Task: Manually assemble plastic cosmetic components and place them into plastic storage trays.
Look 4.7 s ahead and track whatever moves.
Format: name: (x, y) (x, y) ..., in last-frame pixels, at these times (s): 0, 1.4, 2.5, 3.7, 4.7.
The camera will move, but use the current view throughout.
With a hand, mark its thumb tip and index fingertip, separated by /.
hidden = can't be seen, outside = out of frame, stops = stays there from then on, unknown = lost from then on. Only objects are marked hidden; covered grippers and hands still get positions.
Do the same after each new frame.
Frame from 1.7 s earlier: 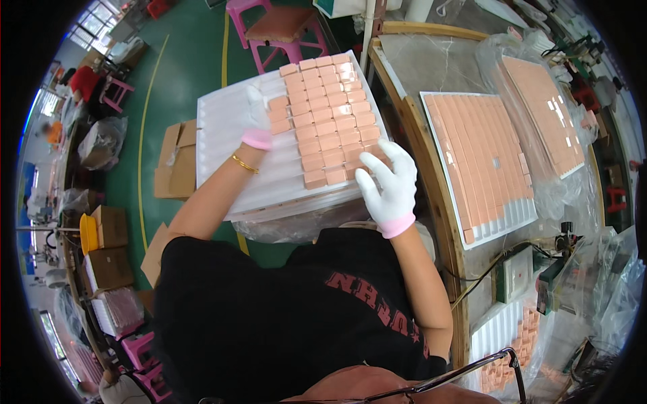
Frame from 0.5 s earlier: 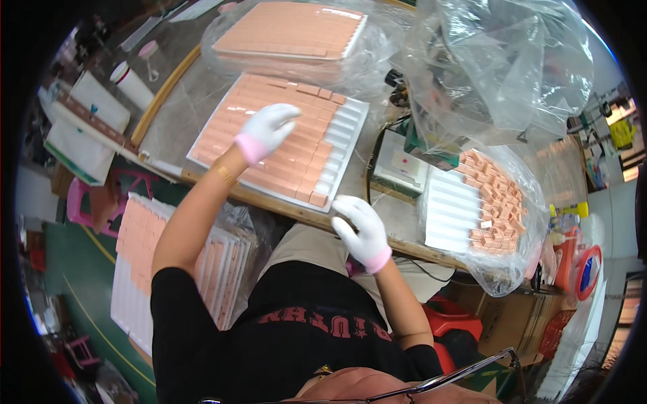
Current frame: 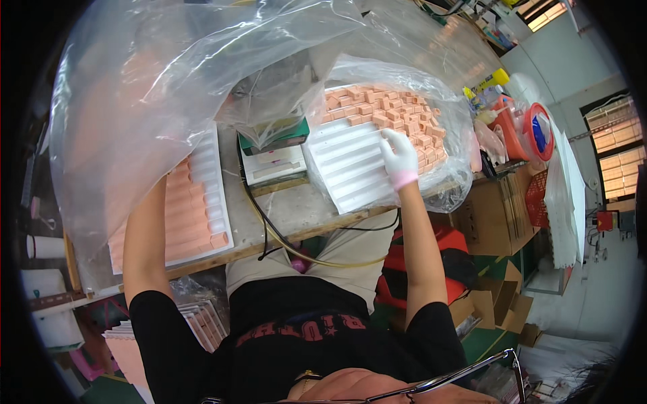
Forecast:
peach square plastic shell: hidden hidden hidden (180, 161) (273, 178)
left hand: (189, 136)/(187, 125) (266, 170)/(277, 166) (229, 158)/(232, 156) (181, 162)/(180, 151) (262, 173)/(270, 171)
right hand: (382, 141)/(383, 132) (279, 188)/(279, 162) (378, 154)/(383, 149) (274, 153)/(281, 137) (298, 178)/(297, 167)

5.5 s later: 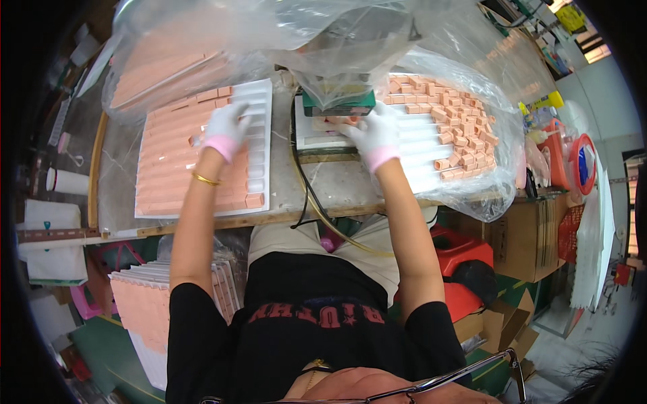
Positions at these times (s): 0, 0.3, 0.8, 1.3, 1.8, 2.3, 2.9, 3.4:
peach square plastic shell: hidden (236, 123) (281, 124) (349, 155) hidden hidden hidden hidden
peach plastic insert: hidden hidden (438, 165) (362, 146) (359, 126) hidden hidden hidden
peach square plastic shell: hidden hidden hidden hidden hidden (234, 136) (331, 147) (342, 152)
left hand: (251, 119)/(248, 104) (239, 126)/(234, 117) (277, 119)/(277, 117) (333, 152)/(349, 146) (290, 149)/(285, 131) (243, 141)/(238, 130) (319, 142)/(333, 140) (328, 147)/(339, 143)
right hand: (345, 127)/(355, 113) (340, 125)/(351, 108) (437, 170)/(441, 161) (370, 154)/(366, 139) (349, 137)/(359, 125) (408, 127)/(425, 124) (351, 167)/(354, 147) (341, 159)/(350, 142)

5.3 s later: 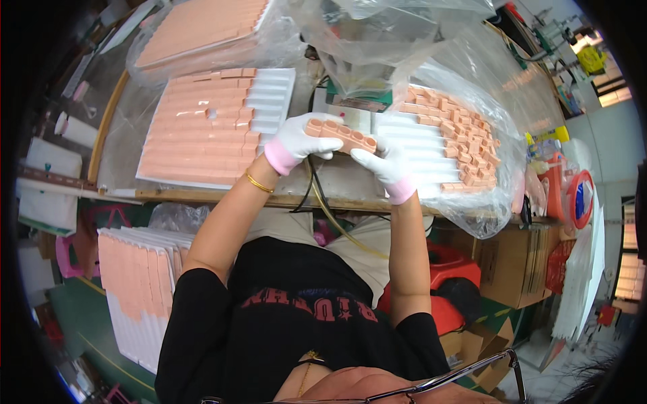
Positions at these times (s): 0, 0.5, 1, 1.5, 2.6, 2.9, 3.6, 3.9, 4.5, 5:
bunch of peach cosmetic caps: (326, 130) (169, 238) (135, 315) (138, 323) (138, 323) (138, 323) hidden hidden hidden hidden
bunch of peach cosmetic caps: (360, 142) (300, 167) (285, 167) (222, 243) (140, 331) (140, 327) hidden hidden hidden hidden
peach square plastic shell: hidden hidden hidden hidden hidden hidden hidden (263, 182) (268, 167) (348, 151)
peach plastic insert: hidden hidden hidden hidden hidden hidden hidden hidden (466, 168) (429, 151)
left hand: (336, 141)/(337, 125) (183, 244)/(170, 228) (136, 318)/(128, 313) (167, 265)/(185, 253) (124, 335)/(126, 336) (118, 347)/(115, 332) (132, 319)/(122, 310) (250, 197)/(251, 182) (266, 170)/(270, 156) (340, 144)/(351, 144)
right hand: (354, 154)/(352, 143) (297, 179)/(290, 163) (281, 180)/(274, 166) (227, 258)/(213, 238) (208, 229)/(196, 207) (212, 224)/(201, 201) (228, 228)/(220, 201) (323, 203)/(324, 179) (463, 169)/(469, 167) (428, 155)/(433, 148)

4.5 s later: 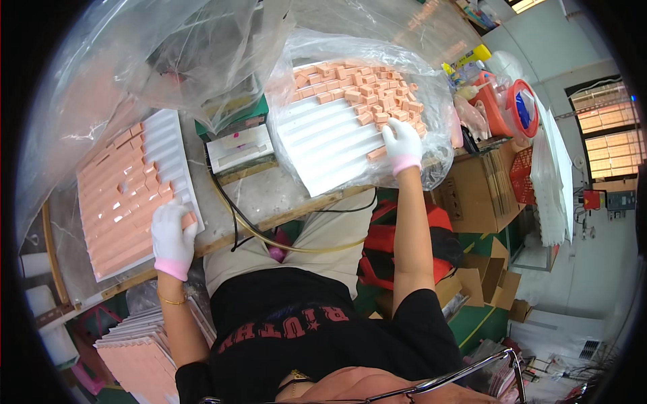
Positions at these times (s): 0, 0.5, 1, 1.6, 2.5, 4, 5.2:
peach square plastic shell: (188, 219) (252, 168) (259, 170) hidden hidden hidden hidden
peach plastic insert: (384, 125) (336, 127) (266, 161) hidden hidden hidden hidden
peach square plastic shell: hidden hidden hidden (165, 191) (252, 164) hidden hidden
peach square plastic shell: hidden hidden hidden hidden hidden (180, 232) (180, 215)
left hand: (188, 222)/(185, 208) (240, 166)/(253, 158) (248, 163)/(269, 157) (169, 192)/(160, 182) (238, 158)/(257, 153) (216, 166)/(223, 157) (184, 215)/(172, 208)
right hand: (381, 127)/(387, 122) (336, 131)/(339, 122) (267, 179)/(262, 147) (247, 134)/(254, 116) (261, 163)/(262, 141) (318, 105)/(320, 96) (309, 113)/(325, 105)

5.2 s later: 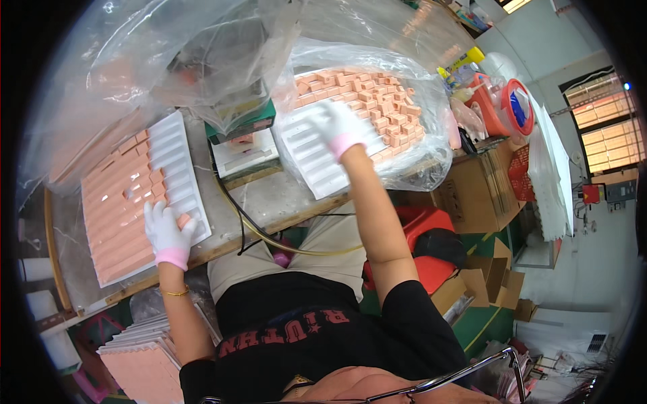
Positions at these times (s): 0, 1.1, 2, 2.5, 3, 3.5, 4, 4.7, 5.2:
peach square plastic shell: (184, 220) (243, 192) hidden hidden hidden hidden hidden hidden hidden
bunch of peach cosmetic caps: hidden hidden (215, 135) (220, 138) (172, 263) outside outside outside hidden
bunch of peach cosmetic caps: hidden hidden (245, 137) (250, 133) (219, 213) (171, 245) (175, 252) outside outside
left hand: (188, 221)/(175, 214) (234, 189)/(251, 181) (228, 142)/(218, 126) (235, 141)/(217, 127) (191, 254)/(182, 236) outside outside outside outside
right hand: (309, 119)/(324, 111) (253, 199)/(248, 170) (242, 140)/(249, 125) (248, 143)/(249, 127) (223, 228)/(213, 213) (179, 258)/(167, 243) (181, 265)/(169, 249) (186, 339)/(152, 323) (174, 316)/(149, 302)

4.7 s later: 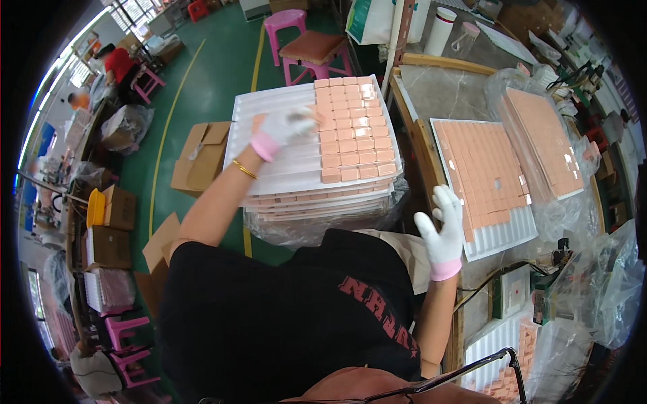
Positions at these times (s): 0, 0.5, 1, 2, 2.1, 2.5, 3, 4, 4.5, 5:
bunch of peach cosmetic caps: (314, 118) (265, 126) hidden hidden hidden hidden hidden hidden hidden hidden
peach square plastic shell: hidden hidden hidden (480, 237) (488, 253) (492, 291) (494, 310) (501, 299) hidden hidden
peach plastic insert: hidden hidden hidden hidden hidden (490, 403) (508, 367) (499, 309) (511, 300) hidden
left hand: (313, 126)/(316, 122) (274, 125)/(271, 119) (260, 97)/(265, 91) (473, 240)/(486, 234) (482, 255)/(493, 248) (487, 294)/(496, 287) (497, 303)/(499, 302) (502, 286)/(499, 297) (498, 216)/(508, 214) (496, 215)/(505, 211)
right hand: (416, 217)/(437, 188) (435, 213)/(450, 192) (440, 224)/(452, 209) outside outside (492, 398)/(494, 403) (509, 360)/(514, 364) (496, 298)/(499, 298) (509, 290)/(513, 294) (506, 342)/(504, 329)

